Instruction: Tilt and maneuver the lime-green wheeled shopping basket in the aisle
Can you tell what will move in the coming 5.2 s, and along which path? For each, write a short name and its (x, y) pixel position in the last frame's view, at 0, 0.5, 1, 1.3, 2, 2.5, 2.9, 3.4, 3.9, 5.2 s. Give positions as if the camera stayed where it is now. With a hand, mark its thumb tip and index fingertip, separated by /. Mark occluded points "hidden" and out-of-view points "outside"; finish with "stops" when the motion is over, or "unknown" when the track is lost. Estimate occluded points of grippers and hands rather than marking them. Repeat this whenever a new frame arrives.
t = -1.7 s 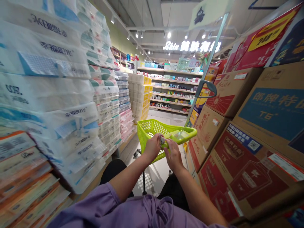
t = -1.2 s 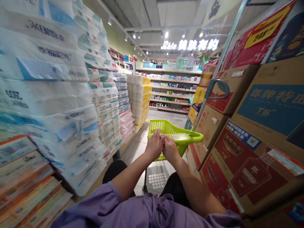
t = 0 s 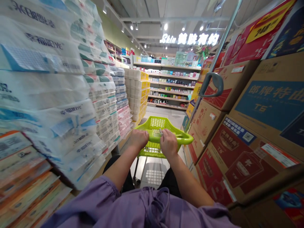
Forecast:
crumpled white wipe: (161, 133) (173, 126) (157, 134) (148, 135) (156, 134) (158, 136) hidden hidden hidden (157, 134)
left hand: (147, 132)/(145, 136) (147, 133)/(146, 137) (145, 133)/(143, 138) (145, 134)/(144, 138) (154, 135)/(156, 129) (148, 134)/(147, 134) (144, 136)/(143, 135) (147, 135)/(146, 134) (151, 136)/(150, 133) (155, 136)/(155, 132)
right hand: (163, 136)/(161, 131) (178, 121)/(177, 117) (158, 137)/(158, 133) (151, 137)/(149, 133) (158, 139)/(159, 131) (158, 137)/(158, 133) stops

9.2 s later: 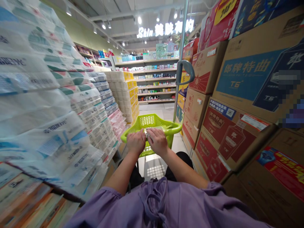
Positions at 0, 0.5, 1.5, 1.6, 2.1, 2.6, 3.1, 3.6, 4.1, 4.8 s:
crumpled white wipe: (146, 133) (146, 134) (154, 132) (150, 132) (148, 132) (152, 132) (156, 132) (149, 132) stops

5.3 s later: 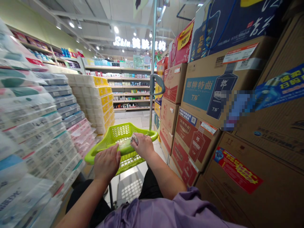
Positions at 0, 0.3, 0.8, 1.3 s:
crumpled white wipe: (134, 139) (132, 143) (125, 142) (128, 146)
left hand: (120, 152)/(118, 144) (119, 155)/(117, 148) (131, 154)/(129, 140) (132, 157)/(132, 143)
right hand: (132, 141)/(133, 136) (130, 145)/(131, 138) (125, 146)/(125, 138) (128, 152)/(126, 141)

